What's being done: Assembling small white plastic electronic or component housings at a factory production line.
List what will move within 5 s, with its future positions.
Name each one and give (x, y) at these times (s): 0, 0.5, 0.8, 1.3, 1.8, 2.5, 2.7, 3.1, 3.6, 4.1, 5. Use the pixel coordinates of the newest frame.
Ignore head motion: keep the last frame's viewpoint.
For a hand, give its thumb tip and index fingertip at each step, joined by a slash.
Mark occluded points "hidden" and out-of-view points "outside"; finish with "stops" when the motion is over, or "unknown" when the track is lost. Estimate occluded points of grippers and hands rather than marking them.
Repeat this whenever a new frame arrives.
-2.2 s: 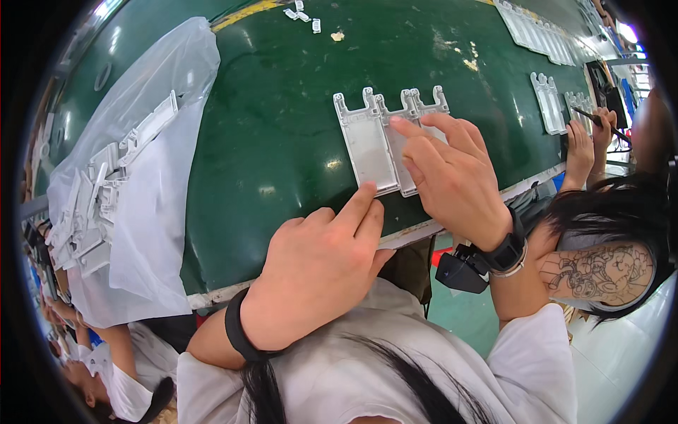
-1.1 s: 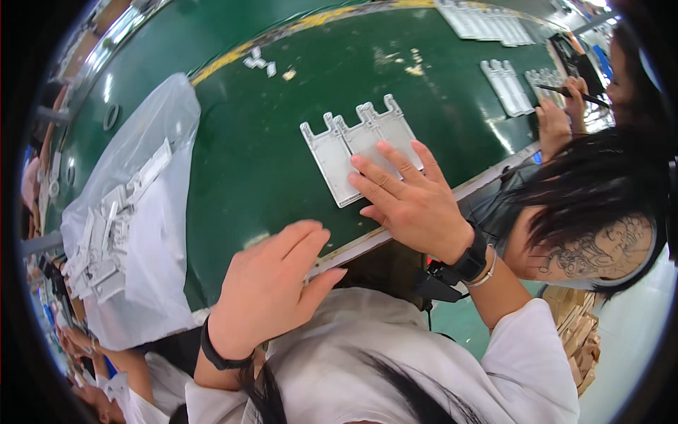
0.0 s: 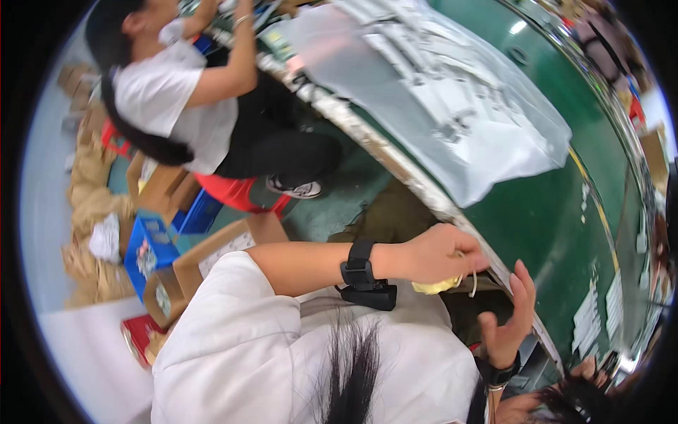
crumpled yellow paper: (436, 284) (330, 240) (179, 195) hidden hidden hidden hidden hidden hidden hidden hidden
white plastic housing: hidden hidden hidden hidden hidden (520, 125) (520, 125) (527, 134) (550, 244) (546, 264) (560, 274)
white plastic housing: hidden hidden hidden hidden hidden hidden hidden hidden (507, 113) (528, 255) (537, 258)
left hand: (485, 261)/(475, 269) (319, 214)/(338, 219) (160, 200)/(175, 188) (249, 183)/(249, 185) (342, 216)/(346, 209) (462, 223)/(478, 213) (465, 235)/(485, 229) (458, 123)/(487, 115) (468, 109)/(491, 109) (513, 244)/(529, 258) (522, 271)/(545, 254)
right hand: (476, 312)/(507, 276) (344, 262)/(345, 199) (419, 236)/(427, 193) (442, 257)/(442, 237) (445, 285)/(455, 274) (520, 273)/(530, 262) (542, 191)/(544, 177) (543, 160)/(540, 146) (533, 270)/(551, 258) (521, 285)/(539, 276) (539, 286)/(556, 279)

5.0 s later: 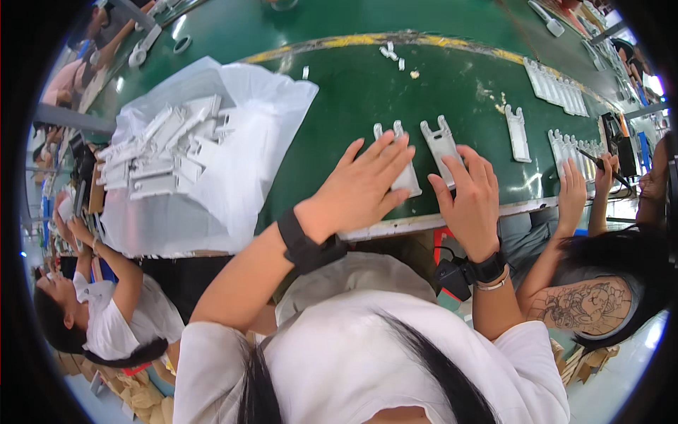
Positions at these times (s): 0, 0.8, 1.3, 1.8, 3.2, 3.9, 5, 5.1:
white plastic housing: (399, 164) (429, 163) stops
left hand: (397, 191)/(407, 151) (394, 220)/(388, 174) (381, 215)/(381, 184) (369, 253)/(375, 230) (398, 236)/(408, 213) (426, 227)/(407, 207) (399, 246)/(407, 228) (395, 257)/(402, 238)
right hand: (434, 181)/(446, 156) (422, 213)/(410, 188) (412, 214)/(404, 195) (406, 195)/(399, 181) (412, 208)/(406, 189) (410, 207)/(404, 189) (413, 213)/(411, 190) (412, 216)/(411, 192)

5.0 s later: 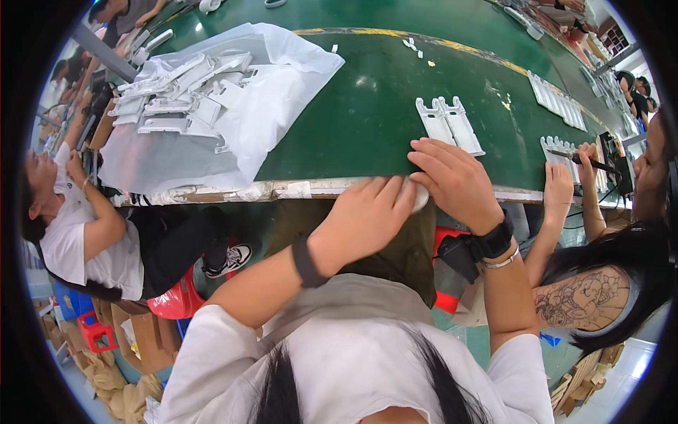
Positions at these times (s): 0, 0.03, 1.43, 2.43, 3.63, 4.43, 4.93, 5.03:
white plastic housing: (462, 127) (462, 127) (462, 127) (462, 127) (462, 127) (462, 127) (487, 117) (488, 117)
white plastic housing: (435, 125) (435, 125) (435, 125) (435, 125) (435, 125) (435, 125) (465, 127) (464, 125)
round white plastic part: (416, 197) (413, 204) (198, 124) stops
left hand: (398, 210)/(408, 190) (393, 220)/(402, 198) (387, 156)/(389, 123) (435, 111)/(433, 92) (398, 161)/(403, 101) (386, 181)/(401, 110) unknown
right hand: (413, 179)/(414, 156) (412, 182)/(414, 158) (397, 212)/(408, 175) (433, 189)/(451, 156) (424, 217)/(447, 169) (410, 178)/(419, 132) (448, 151)/(454, 121) (447, 151)/(453, 120)

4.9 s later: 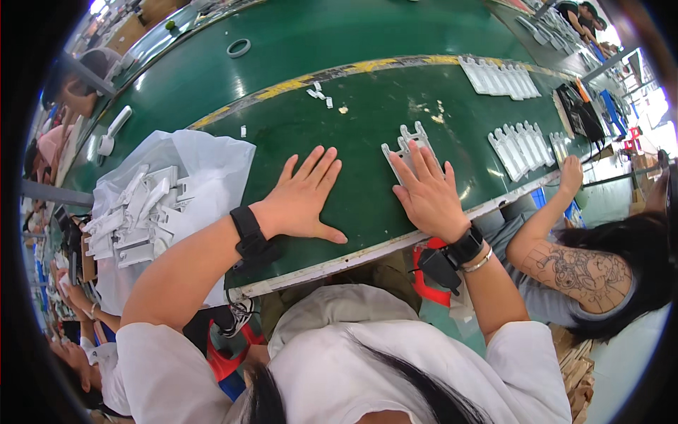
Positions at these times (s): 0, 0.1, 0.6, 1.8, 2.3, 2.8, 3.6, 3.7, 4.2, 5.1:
white plastic housing: (423, 151) (423, 151) (411, 172) stops
white plastic housing: (403, 167) (401, 166) (391, 189) stops
small white plastic clip: hidden hidden hidden (327, 93) (420, 148) (432, 166) (436, 182) (442, 171) (422, 157) (418, 158)
right hand: (398, 188)/(394, 155) (396, 189)/(393, 154) (401, 210)/(404, 169) (340, 100)/(338, 98) (425, 149)/(419, 143) (438, 167)/(438, 165) (450, 184)/(442, 181) (449, 177)/(447, 175) (431, 162)/(432, 160) (427, 161)/(427, 160)

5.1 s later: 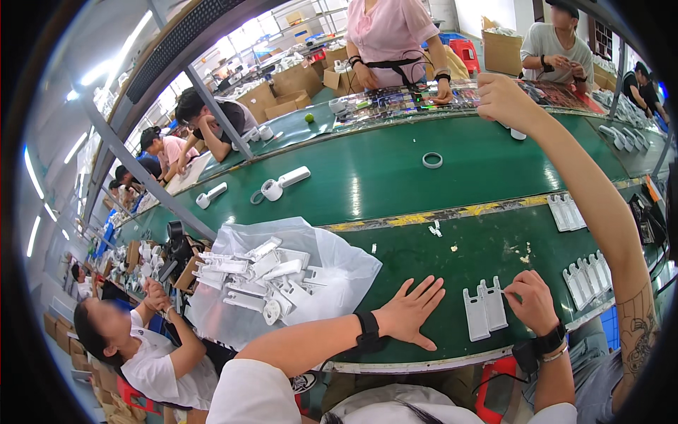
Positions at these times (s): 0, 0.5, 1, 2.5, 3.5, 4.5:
right hand: (508, 294)/(509, 293) (506, 295)/(507, 293) (505, 295)/(506, 293) (502, 295)/(497, 293) (500, 302)/(494, 293) (445, 232)/(448, 228)

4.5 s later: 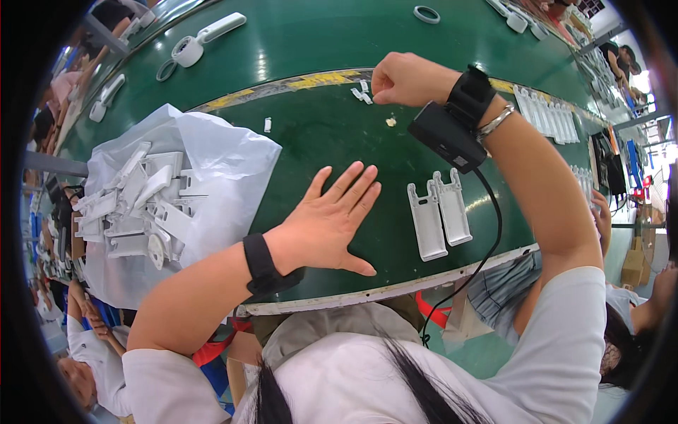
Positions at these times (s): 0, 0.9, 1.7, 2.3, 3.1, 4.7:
small white plastic clip: (368, 99) (426, 169) (418, 197) (422, 198) hidden hidden
small white plastic clip: (364, 86) (364, 86) (364, 86) (364, 86) (364, 91) (461, 203)
right hand: (377, 100)/(380, 95) (434, 170)/(429, 163) (431, 202)/(437, 206) (440, 213)/(433, 206) (378, 99)/(370, 97) (463, 204)/(459, 195)

